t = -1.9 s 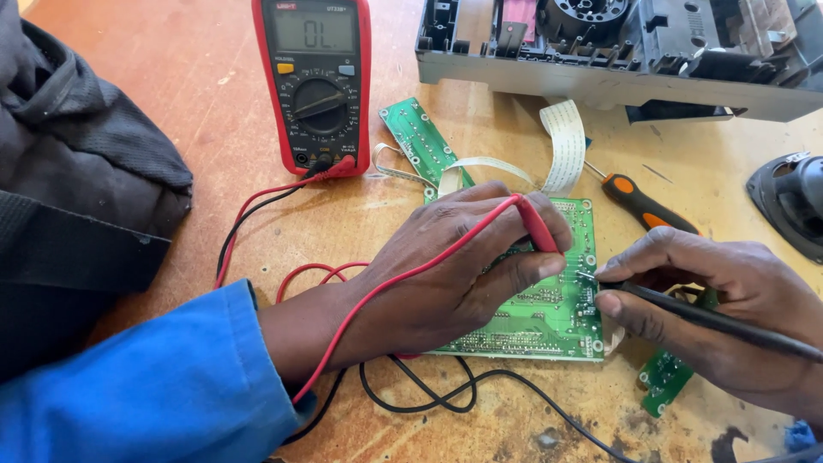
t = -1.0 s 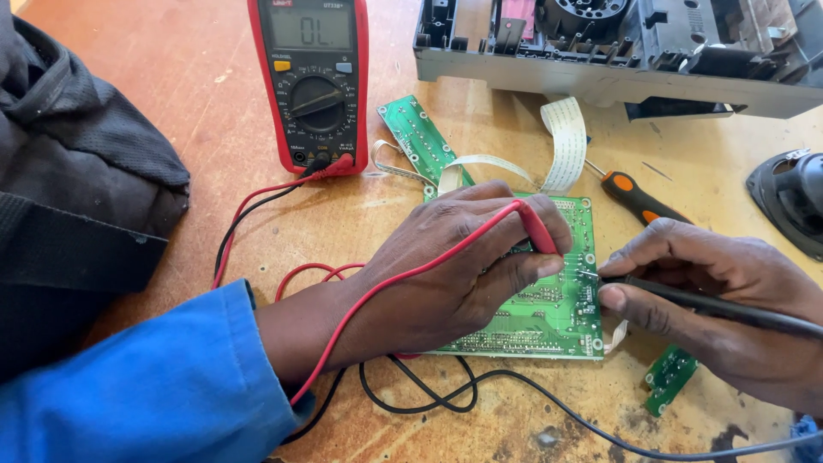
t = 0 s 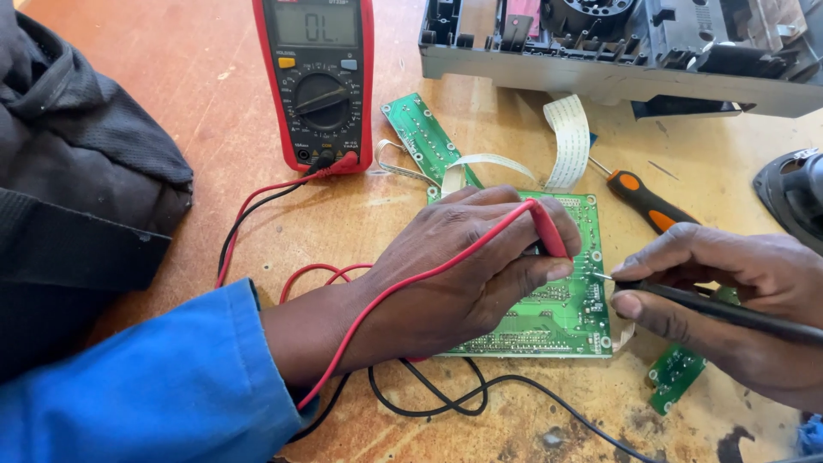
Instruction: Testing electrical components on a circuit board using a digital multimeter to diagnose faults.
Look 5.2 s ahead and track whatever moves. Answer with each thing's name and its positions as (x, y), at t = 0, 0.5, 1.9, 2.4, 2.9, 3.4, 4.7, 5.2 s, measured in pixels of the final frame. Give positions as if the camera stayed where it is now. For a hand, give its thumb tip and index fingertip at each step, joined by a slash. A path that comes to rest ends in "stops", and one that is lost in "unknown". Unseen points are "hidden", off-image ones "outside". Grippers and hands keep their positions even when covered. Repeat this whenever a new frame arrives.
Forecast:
red multimeter probe: (549, 233) (550, 232) (552, 239) (554, 244) (544, 225) (484, 148) (447, 117) (472, 156)
black multimeter probe: (714, 307) (713, 310) (713, 314) (713, 318) (714, 323) (627, 383) (642, 228) (650, 275)
left hand: (565, 264)/(558, 252) (567, 264)/(559, 253) (571, 271)/(564, 261) (570, 271)/(565, 267) (568, 263)/(562, 246) (520, 177)/(517, 180) (492, 139)/(480, 147) (508, 193)/(495, 193)
right hand: (618, 302)/(616, 282) (613, 301)/(613, 284) (613, 307)/(613, 292) (610, 305)/(612, 294) (607, 307)/(611, 294) (519, 351)/(510, 324) (550, 219)/(556, 215) (546, 259)/(563, 261)

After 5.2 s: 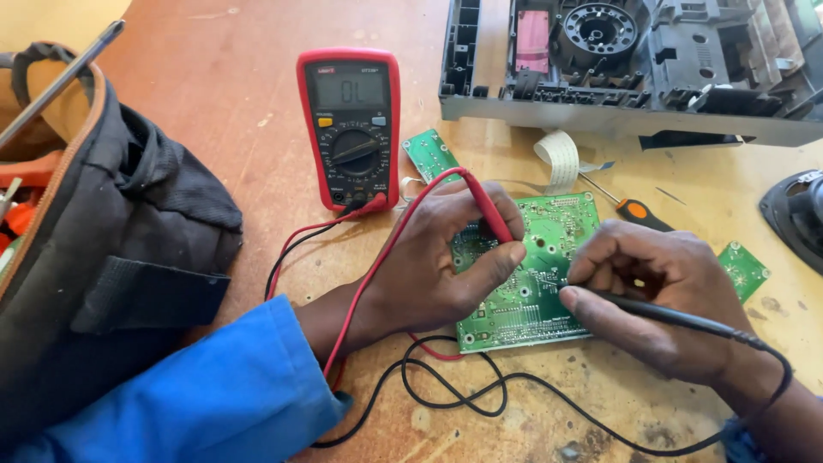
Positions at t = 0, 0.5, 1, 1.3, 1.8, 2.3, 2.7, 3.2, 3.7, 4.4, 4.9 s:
red multimeter probe: (491, 213) (498, 218) (505, 218) (508, 220) (509, 215) (510, 214) (511, 217) stops
black multimeter probe: (653, 311) (651, 325) (653, 326) (651, 326) (647, 336) (646, 328) (644, 330) (644, 330) (656, 326) stops
left hand: (524, 247)/(512, 245) (529, 252)/(516, 249) (537, 251)/(521, 247) (540, 256)/(524, 249) stops
right hand: (559, 295)/(575, 296) (561, 308)/(570, 305) (561, 310)/(570, 312) (559, 311)/(571, 316) (561, 323)/(572, 321) (562, 316)/(568, 310) (559, 316)/(570, 316) (558, 314)/(568, 317) (567, 313)/(581, 308) stops

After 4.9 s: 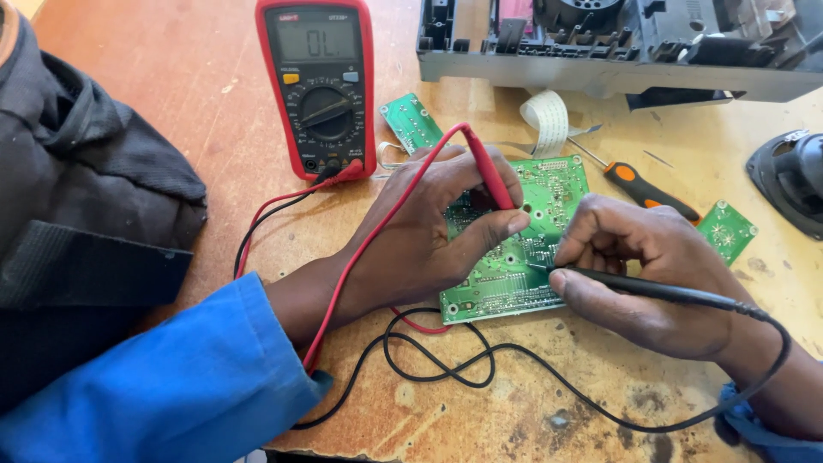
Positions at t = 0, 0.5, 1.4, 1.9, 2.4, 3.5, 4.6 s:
right hand: (551, 279)/(563, 276) (550, 275)/(567, 280) (549, 277)/(562, 282) (547, 278)/(562, 281) (547, 277)/(562, 282) (548, 259)/(561, 255) (547, 281)/(569, 281)

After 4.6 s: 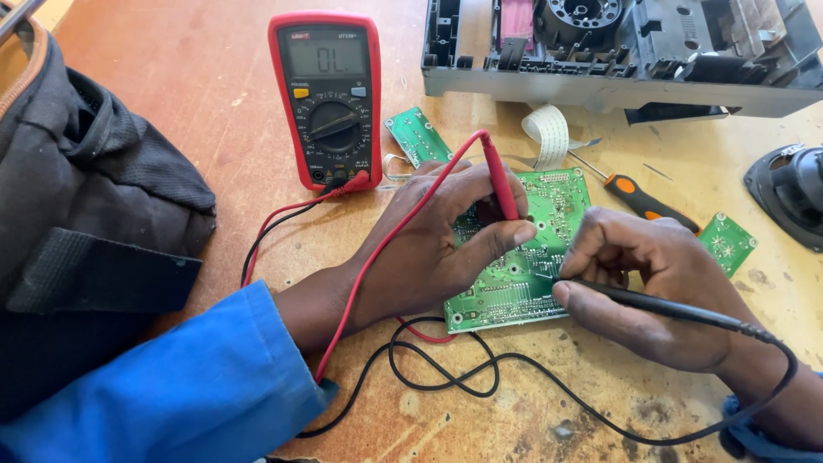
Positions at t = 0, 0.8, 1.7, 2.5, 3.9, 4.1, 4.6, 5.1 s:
red multimeter probe: (502, 184) (497, 177) (502, 189) (463, 154) (433, 122) (437, 124) stops
black multimeter probe: (647, 302) (641, 309) (640, 310) (635, 306) (579, 260) (567, 255) stops
left hand: (535, 227)/(516, 220) (528, 217)/(516, 209) (539, 233)/(526, 223) (508, 196)/(490, 201) (466, 154)/(452, 160) (470, 159)/(456, 161) stops
right hand: (551, 291)/(574, 291) (547, 290)/(568, 293) (546, 289)/(566, 299) (545, 285)/(560, 284) (546, 271)/(537, 245) (551, 273)/(524, 231) (546, 275)/(519, 232) (546, 276)/(516, 233)

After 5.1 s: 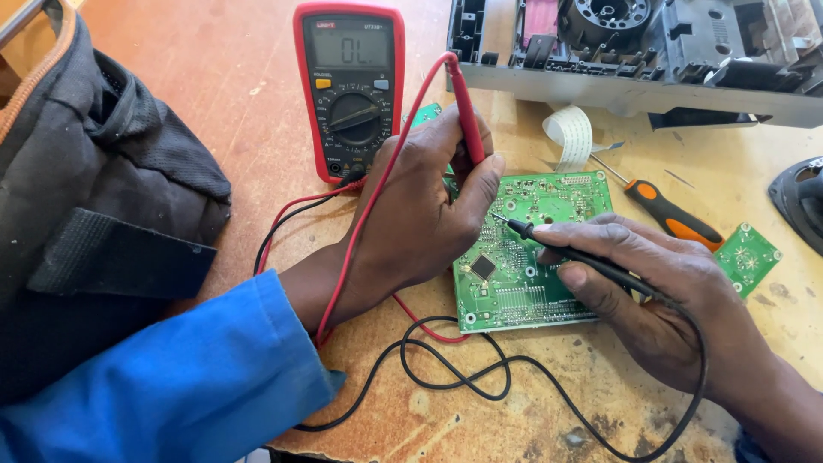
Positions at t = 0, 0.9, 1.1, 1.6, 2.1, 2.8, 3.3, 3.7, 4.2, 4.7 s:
red multimeter probe: (468, 121) (482, 127) (483, 129) (479, 128) (505, 179) (519, 212) (523, 213) (527, 214) (533, 215) (522, 208)
black multimeter probe: (588, 260) (586, 262) (587, 264) (616, 240) (700, 244) (686, 329) (671, 335) stops
left hand: (493, 159)/(482, 163) (504, 166)/(490, 156) (505, 165)/(487, 154) (505, 166)/(490, 167) (544, 217)/(533, 219) (554, 266)/(538, 259) (557, 267)/(543, 259) (558, 269)/(546, 258) (562, 273)/(545, 257) (555, 263)/(538, 254)
right hand: (566, 278)/(537, 234) (566, 282)/(534, 237) (567, 281)/(535, 237) (577, 264)/(573, 218) (635, 227)/(643, 237) (581, 327)/(599, 318) (571, 332)/(592, 324) (571, 332)/(588, 326) (571, 333)/(588, 326) (573, 330)/(589, 320)

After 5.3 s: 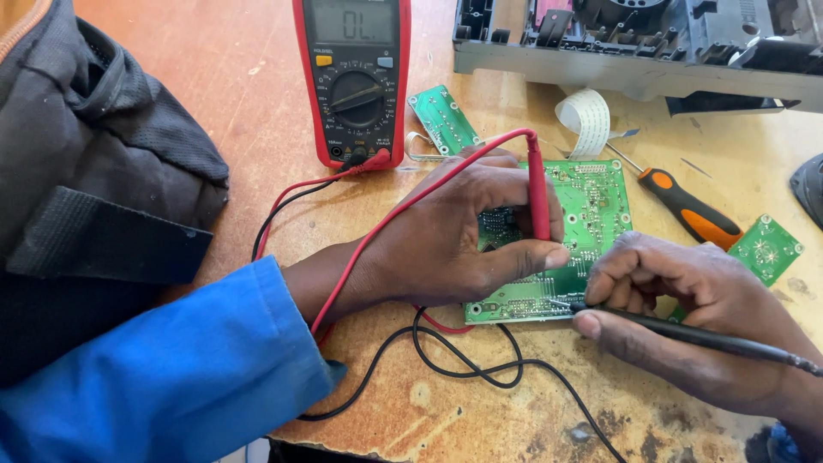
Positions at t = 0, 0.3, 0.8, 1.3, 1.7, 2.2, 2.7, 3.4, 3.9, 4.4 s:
black multimeter probe: (682, 333) (681, 334) (681, 334) (679, 334) (679, 334) (679, 330) (675, 327) (664, 326) stops
right hand: (582, 323)/(589, 310) (580, 326)/(590, 311) (580, 325)/(591, 310) (578, 324)/(589, 313) (580, 323)/(586, 310) (580, 324)/(589, 310) (576, 324)/(584, 309) (584, 327)/(570, 307) stops

